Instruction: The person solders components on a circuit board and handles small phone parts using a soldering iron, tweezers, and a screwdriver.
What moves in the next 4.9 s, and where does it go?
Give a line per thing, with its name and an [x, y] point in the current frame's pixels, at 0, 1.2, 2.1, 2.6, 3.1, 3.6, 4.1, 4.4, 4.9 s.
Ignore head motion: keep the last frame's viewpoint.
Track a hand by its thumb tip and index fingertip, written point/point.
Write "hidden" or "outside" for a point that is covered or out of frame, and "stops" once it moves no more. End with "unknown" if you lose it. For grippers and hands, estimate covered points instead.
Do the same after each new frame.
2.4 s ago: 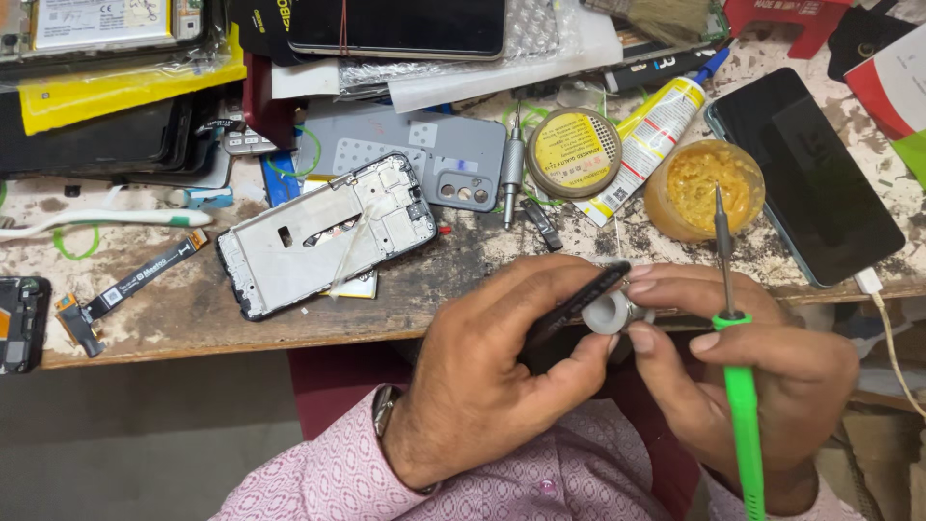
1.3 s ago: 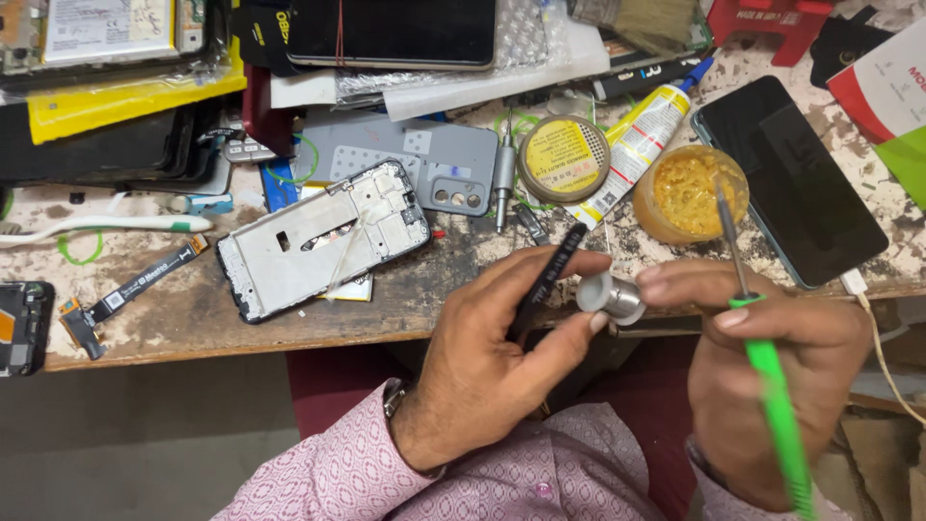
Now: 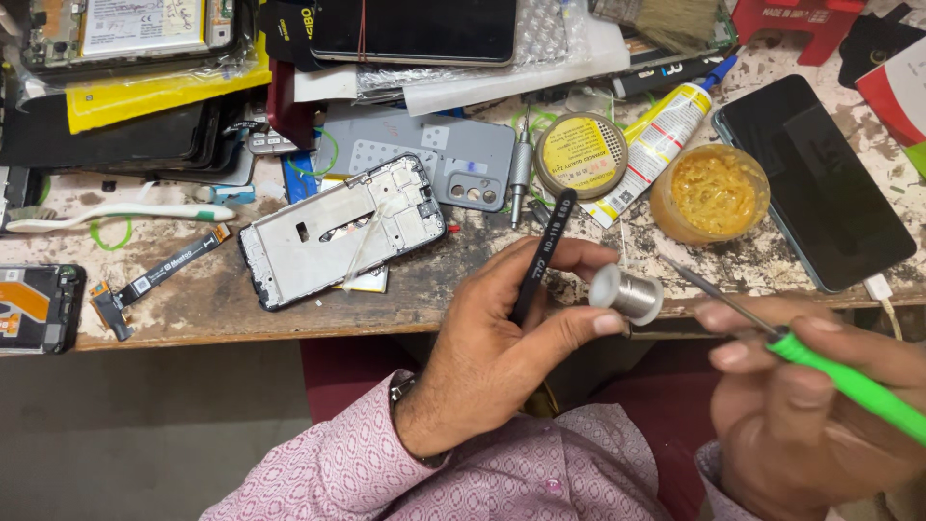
green-handled soldering iron: [789, 347] [782, 349] [777, 344] [777, 342] [775, 332] [850, 306] [716, 299] [712, 289] [701, 288]
black tweezers: [544, 256] [532, 258] [530, 258] [531, 260] [529, 256] [528, 248] [558, 261] [584, 266] [591, 274]
right hand: [800, 363]/[811, 332] [814, 360]/[792, 344] [808, 353]/[784, 340] [810, 347]/[787, 338] [808, 339]/[780, 334] [868, 340]/[841, 306] [623, 310]/[645, 296] [631, 317]/[650, 302] [633, 320]/[646, 304]

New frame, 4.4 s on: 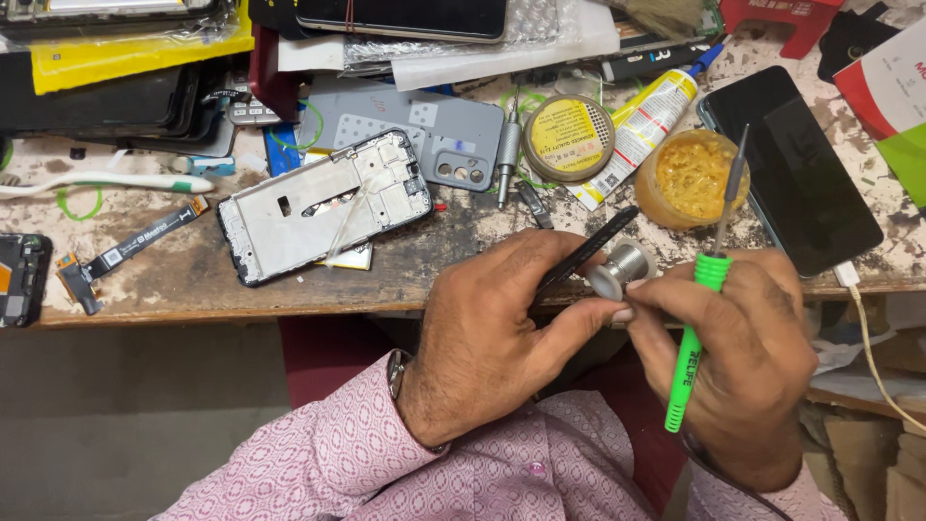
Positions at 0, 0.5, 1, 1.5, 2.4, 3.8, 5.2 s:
green-handled soldering iron: [710, 275] [699, 274] [711, 289] [723, 281] [703, 286] [711, 279] [797, 289]
black tweezers: [586, 250] [593, 258] [606, 259] [615, 263] [624, 268] [620, 271] [602, 270]
solder wire spool: [621, 271] [622, 271] [620, 276] [623, 288] [615, 289] [621, 288] [661, 299]
left hand: [621, 316]/[589, 247] [619, 316]/[586, 249] [618, 316]/[591, 252] [623, 329]/[595, 255] [617, 328]/[599, 263] [618, 330]/[602, 260] [635, 338]/[627, 261]
right hand: [627, 304]/[650, 288] [629, 307]/[645, 290] [631, 297]/[638, 285] [629, 307]/[655, 294] [624, 302]/[641, 292] [628, 305]/[655, 295] [662, 318]/[758, 305]

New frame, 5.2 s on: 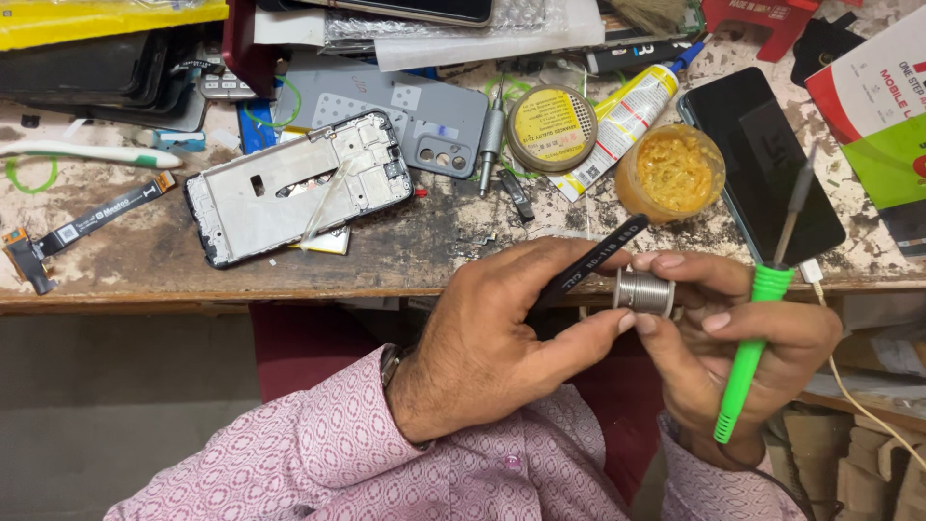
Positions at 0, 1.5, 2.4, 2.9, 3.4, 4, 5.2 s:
green-handled soldering iron: [770, 285] [761, 276] [763, 260] [777, 266] [772, 279] [706, 327] [748, 303]
black tweezers: [589, 262] [561, 239] [570, 240] [574, 244] [569, 245] [551, 242] [551, 241]
solder wire spool: [644, 292] [634, 278] [637, 276] [646, 280] [637, 278] [592, 255] [596, 255]
left hand: [619, 328]/[613, 254] [596, 291]/[594, 252] [610, 297]/[614, 249] [615, 313]/[616, 245] [612, 312]/[607, 248] [574, 283]/[568, 234] [579, 281]/[574, 231]
right hand: [643, 312]/[733, 300] [632, 297]/[732, 291] [649, 300]/[738, 273] [650, 302]/[748, 284] [757, 332]/[797, 275] [705, 329]/[724, 320] [737, 309]/[763, 299]

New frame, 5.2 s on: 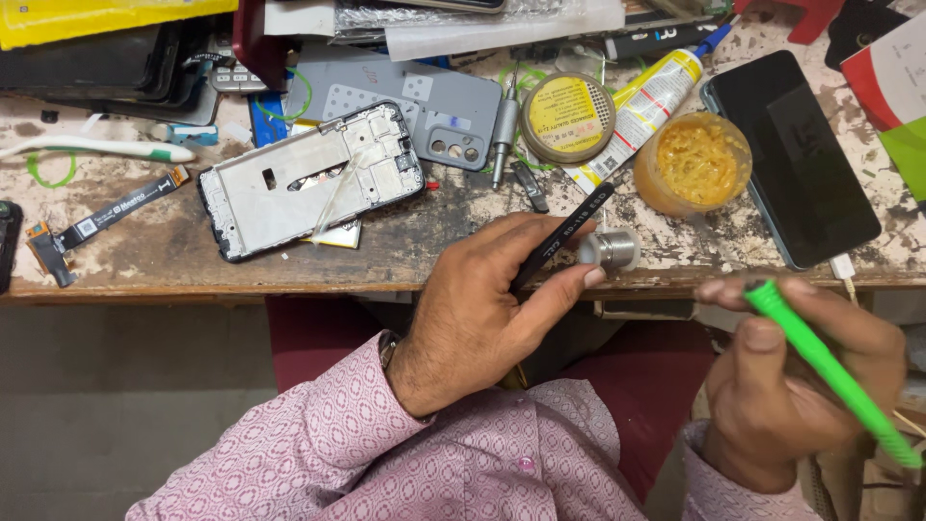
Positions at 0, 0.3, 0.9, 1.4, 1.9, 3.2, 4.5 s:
green-handled soldering iron: [767, 300] [723, 240] [713, 254] [700, 254] [700, 260] [633, 213] [685, 219]
black tweezers: [561, 237] [572, 249] [593, 254] [592, 271] [563, 240] [572, 317] [564, 303]
solder wire spool: [608, 252] [630, 265] [623, 285] [616, 287] [623, 288] [602, 246] [625, 251]
left hand: [590, 278]/[584, 226] [605, 300]/[597, 237] [605, 311]/[588, 246] [590, 313]/[586, 267] [553, 280]/[572, 255] [548, 302]/[543, 271] [539, 327]/[532, 278]
right hand: [755, 306]/[783, 296] [653, 300]/[707, 248] [632, 308]/[692, 264] [627, 309]/[684, 263] [630, 312]/[683, 273] [594, 267]/[621, 229] [591, 262]/[674, 256]

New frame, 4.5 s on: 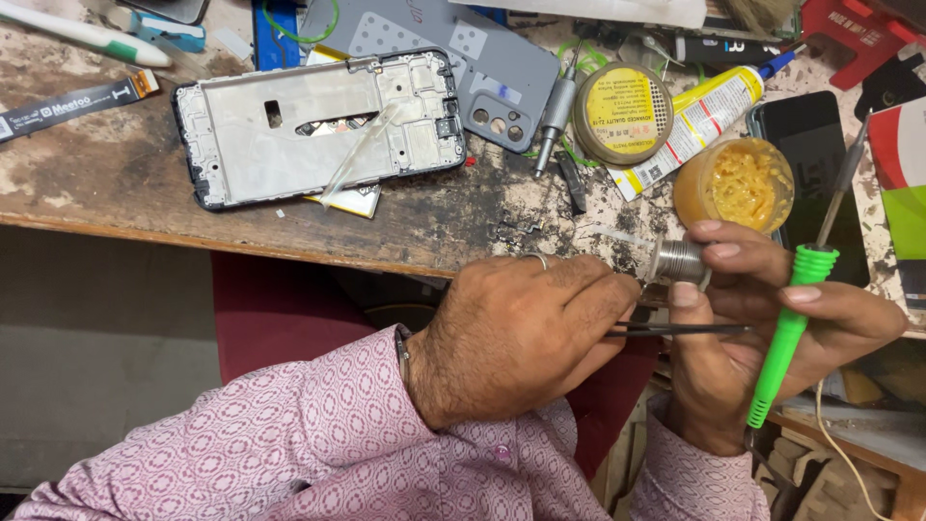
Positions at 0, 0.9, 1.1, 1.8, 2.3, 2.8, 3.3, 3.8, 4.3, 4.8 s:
green-handled soldering iron: [812, 266] [742, 228] [752, 235] [744, 327] [723, 326] [657, 305] [644, 297] [643, 301] [636, 296] [636, 297]
black tweezers: [658, 330] [627, 308] [633, 330] [569, 350] [522, 303] [538, 292] [527, 272] stops
solder wire spool: [677, 262] [654, 244] stops
left hand: [615, 346]/[628, 295] [583, 317]/[594, 286] [583, 328]/[615, 283] [587, 385]/[524, 361] [531, 328]/[507, 297] [495, 277]/[524, 236] [495, 266]/[515, 218] stops
right hand: [674, 281]/[784, 302] [654, 261]/[729, 244] [663, 265]/[735, 256] [758, 359]/[756, 320] [739, 339]/[743, 326] [671, 310]/[686, 295] [657, 299]/[670, 280] [658, 305]/[665, 284] [649, 301]/[658, 279] [649, 303]/[657, 282]

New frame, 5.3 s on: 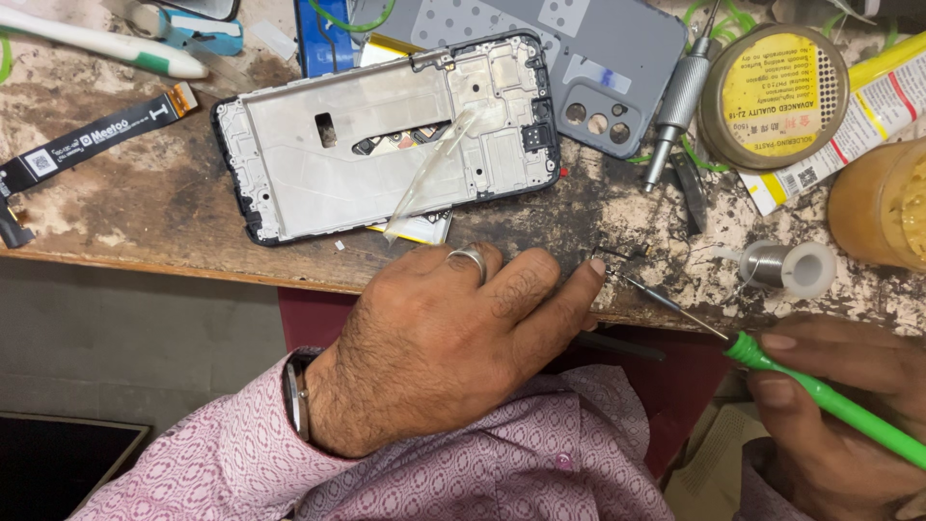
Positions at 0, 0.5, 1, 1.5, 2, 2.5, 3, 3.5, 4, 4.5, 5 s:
green-handled soldering iron: [747, 350] [746, 351] [745, 351] [743, 354] [745, 350] [740, 350] [735, 349] [734, 349] [735, 345] [752, 344] [777, 349]
black tweezers: [600, 342] [601, 342] [600, 344] [597, 342] [598, 342] [595, 341] [595, 340] [595, 339] [595, 338] [598, 340] [560, 310]
left hand: [559, 325]/[591, 267] [557, 328]/[590, 269] [559, 330]/[591, 271] [560, 328]/[589, 270] [557, 327]/[590, 270] [563, 328]/[588, 269] [554, 325]/[586, 267] [553, 325]/[588, 267] [554, 326]/[589, 265] [560, 329]/[591, 266] [593, 339]/[601, 292]
right hand: [763, 362]/[787, 339] [764, 363]/[786, 339] [765, 361]/[789, 336] [761, 365]/[785, 339] [763, 360]/[785, 332] [759, 363]/[785, 338] [754, 359]/[774, 334] [755, 361]/[778, 337] [752, 357]/[779, 332] [771, 362]/[786, 353] [800, 370]/[814, 359]

